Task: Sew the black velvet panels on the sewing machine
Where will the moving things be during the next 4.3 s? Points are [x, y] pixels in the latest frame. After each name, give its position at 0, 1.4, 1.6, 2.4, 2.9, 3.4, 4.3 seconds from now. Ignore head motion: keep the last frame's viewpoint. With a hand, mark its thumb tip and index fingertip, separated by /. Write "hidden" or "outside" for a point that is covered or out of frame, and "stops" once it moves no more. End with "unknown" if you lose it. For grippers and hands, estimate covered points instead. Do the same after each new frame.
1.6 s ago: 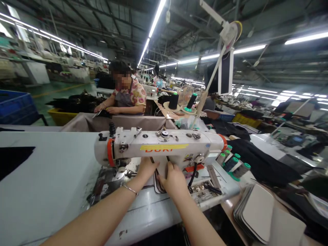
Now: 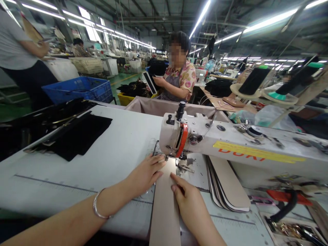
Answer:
beige rounded panel: [166, 204] hidden hidden [164, 202] [169, 205] [172, 209] [171, 205]
black velvet panel: [81, 136] [68, 131] [61, 130] [128, 203] [146, 197] [150, 199] [149, 194]
left hand: [162, 173]/[169, 163] [83, 137]/[85, 138] [84, 136]/[87, 139] [148, 160]/[152, 159] [161, 161]/[162, 161] [162, 158]/[165, 159] [161, 178]/[169, 173]

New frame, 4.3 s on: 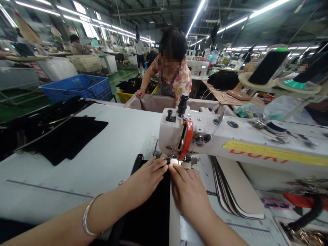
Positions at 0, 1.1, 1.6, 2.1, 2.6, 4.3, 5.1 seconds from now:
beige rounded panel: [174, 210] [169, 189] [166, 173] [165, 163] [165, 161] hidden hidden
black velvet panel: [147, 205] [152, 161] [153, 146] [152, 138] [152, 137] hidden hidden
left hand: [163, 180]/[171, 175] [154, 193]/[167, 193] [162, 171]/[168, 172] [163, 159]/[168, 163] [162, 158]/[168, 161] [161, 182]/[170, 176] [165, 178]/[169, 166]

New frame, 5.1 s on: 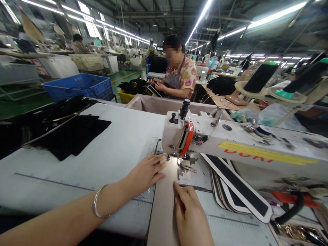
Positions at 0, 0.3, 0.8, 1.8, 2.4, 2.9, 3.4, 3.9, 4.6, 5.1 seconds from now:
beige rounded panel: [165, 204] [164, 196] [165, 186] [172, 208] [172, 209] [172, 209] [172, 205] [171, 195] [167, 179] [165, 165]
black velvet panel: [76, 135] [76, 135] [95, 153] [147, 201] [148, 202] [148, 203] [147, 198] [151, 177] [152, 152] [153, 140]
left hand: [165, 175]/[168, 165] [149, 159]/[156, 154] unknown
right hand: [179, 198]/[173, 182] [178, 195]/[172, 183] [177, 182]/[169, 175] [175, 182]/[168, 164] stops

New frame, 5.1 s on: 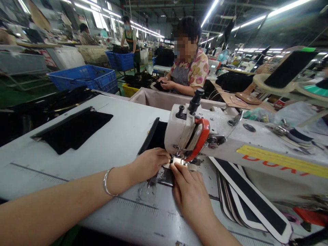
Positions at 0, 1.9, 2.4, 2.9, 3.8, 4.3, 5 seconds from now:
beige rounded panel: [167, 165] [166, 150] hidden hidden hidden hidden hidden
black velvet panel: [155, 137] [159, 127] hidden hidden hidden hidden hidden
beige rounded panel: hidden hidden hidden [189, 214] [165, 204] [166, 197] [165, 202]
black velvet panel: [76, 130] [76, 130] [76, 130] [76, 130] [76, 130] [76, 130] [80, 135]
left hand: [167, 162]/[171, 165] [168, 152]/[169, 152] [154, 160]/[160, 155] [159, 166]/[166, 164] [164, 175]/[170, 165] [148, 152]/[155, 148] [95, 112]/[95, 113]

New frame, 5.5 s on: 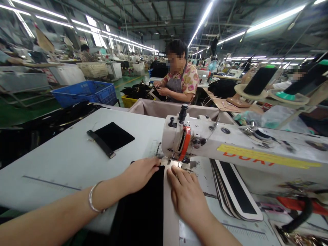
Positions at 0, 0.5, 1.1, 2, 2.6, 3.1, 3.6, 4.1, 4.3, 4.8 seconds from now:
beige rounded panel: [171, 210] [174, 214] [173, 215] [175, 217] [173, 214] [171, 207] [170, 200] [168, 187] [168, 181] [167, 166]
black velvet panel: [141, 205] [147, 207] [147, 207] [149, 209] [148, 206] [148, 188] [152, 175] [153, 158] [154, 152] [155, 142]
left hand: [157, 166]/[159, 166] [164, 165]/[167, 163] [165, 165]/[164, 165] [165, 162]/[168, 162] [166, 175]/[170, 170] [154, 240]/[171, 229] [153, 215]/[166, 215] [157, 189]/[170, 186] [162, 180]/[170, 179] [166, 164]/[170, 167]

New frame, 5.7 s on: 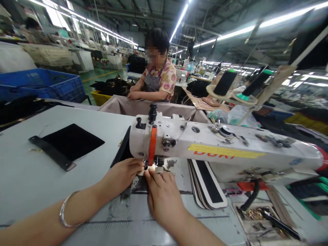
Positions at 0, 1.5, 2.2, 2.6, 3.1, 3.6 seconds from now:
beige rounded panel: hidden [145, 215] [146, 206] [144, 211] [141, 219] [148, 222]
black velvet panel: [68, 145] [68, 145] [59, 143] [73, 162] [97, 229] [114, 227]
left hand: [141, 168]/[146, 169] [140, 189]/[147, 176] [109, 146]/[113, 143] [94, 147]/[88, 138] [128, 167]/[134, 166] [140, 170]/[142, 169]
right hand: [151, 189]/[146, 171] [162, 228]/[157, 204] [160, 209]/[154, 204] [156, 186]/[145, 176] [154, 188]/[145, 174] [154, 188]/[146, 172]

